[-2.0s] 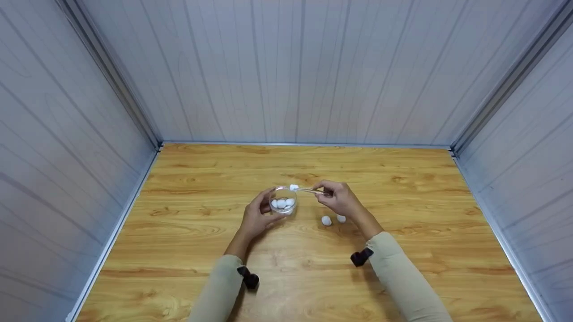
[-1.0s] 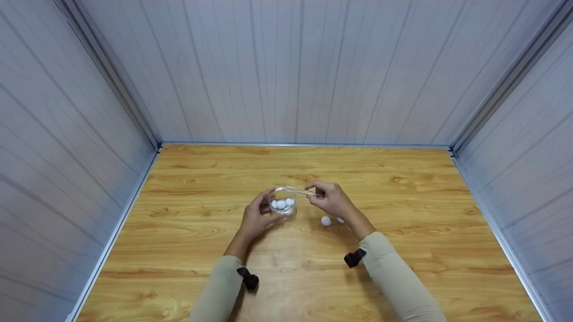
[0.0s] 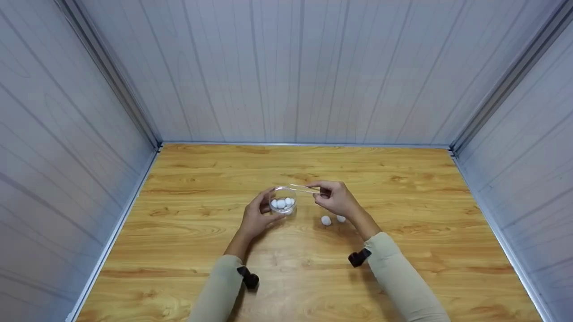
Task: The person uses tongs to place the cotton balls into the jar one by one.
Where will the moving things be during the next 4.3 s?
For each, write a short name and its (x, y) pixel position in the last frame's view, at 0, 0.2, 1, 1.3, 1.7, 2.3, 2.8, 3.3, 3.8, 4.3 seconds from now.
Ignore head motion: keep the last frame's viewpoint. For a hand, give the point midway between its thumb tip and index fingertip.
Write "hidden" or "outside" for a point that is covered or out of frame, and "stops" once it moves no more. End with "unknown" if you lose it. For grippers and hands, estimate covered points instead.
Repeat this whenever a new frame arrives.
wooden tongs: (308, 189) (310, 190) (316, 195) (320, 198) (326, 200) (336, 209) (342, 215) stops
right hand: (307, 190) (309, 191) (316, 196) (318, 198) (325, 201) (336, 208) (340, 215) (340, 219) stops

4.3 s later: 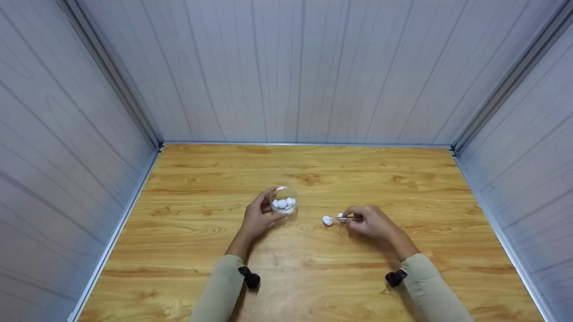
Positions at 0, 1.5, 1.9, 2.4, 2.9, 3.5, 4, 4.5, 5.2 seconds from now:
wooden tongs: (345, 218) (326, 196) (315, 193) (306, 194) (305, 196) (307, 194) (315, 194) (326, 197) (341, 201)
white cotton ball: (328, 220) (307, 196) (297, 194) (286, 194) hidden hidden hidden hidden hidden
right hand: (343, 219) (323, 195) (313, 194) (303, 195) (302, 196) (305, 194) (313, 195) (325, 198) (340, 202)

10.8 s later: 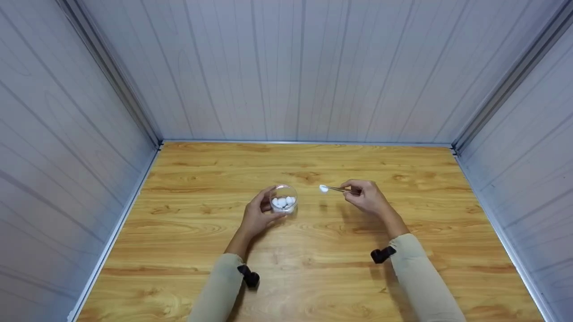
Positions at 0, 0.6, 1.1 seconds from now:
wooden tongs: (341, 190) (329, 187) (320, 188)
white cotton ball: (323, 189) (311, 184) (302, 184)
right hand: (339, 189) (326, 187) (317, 187)

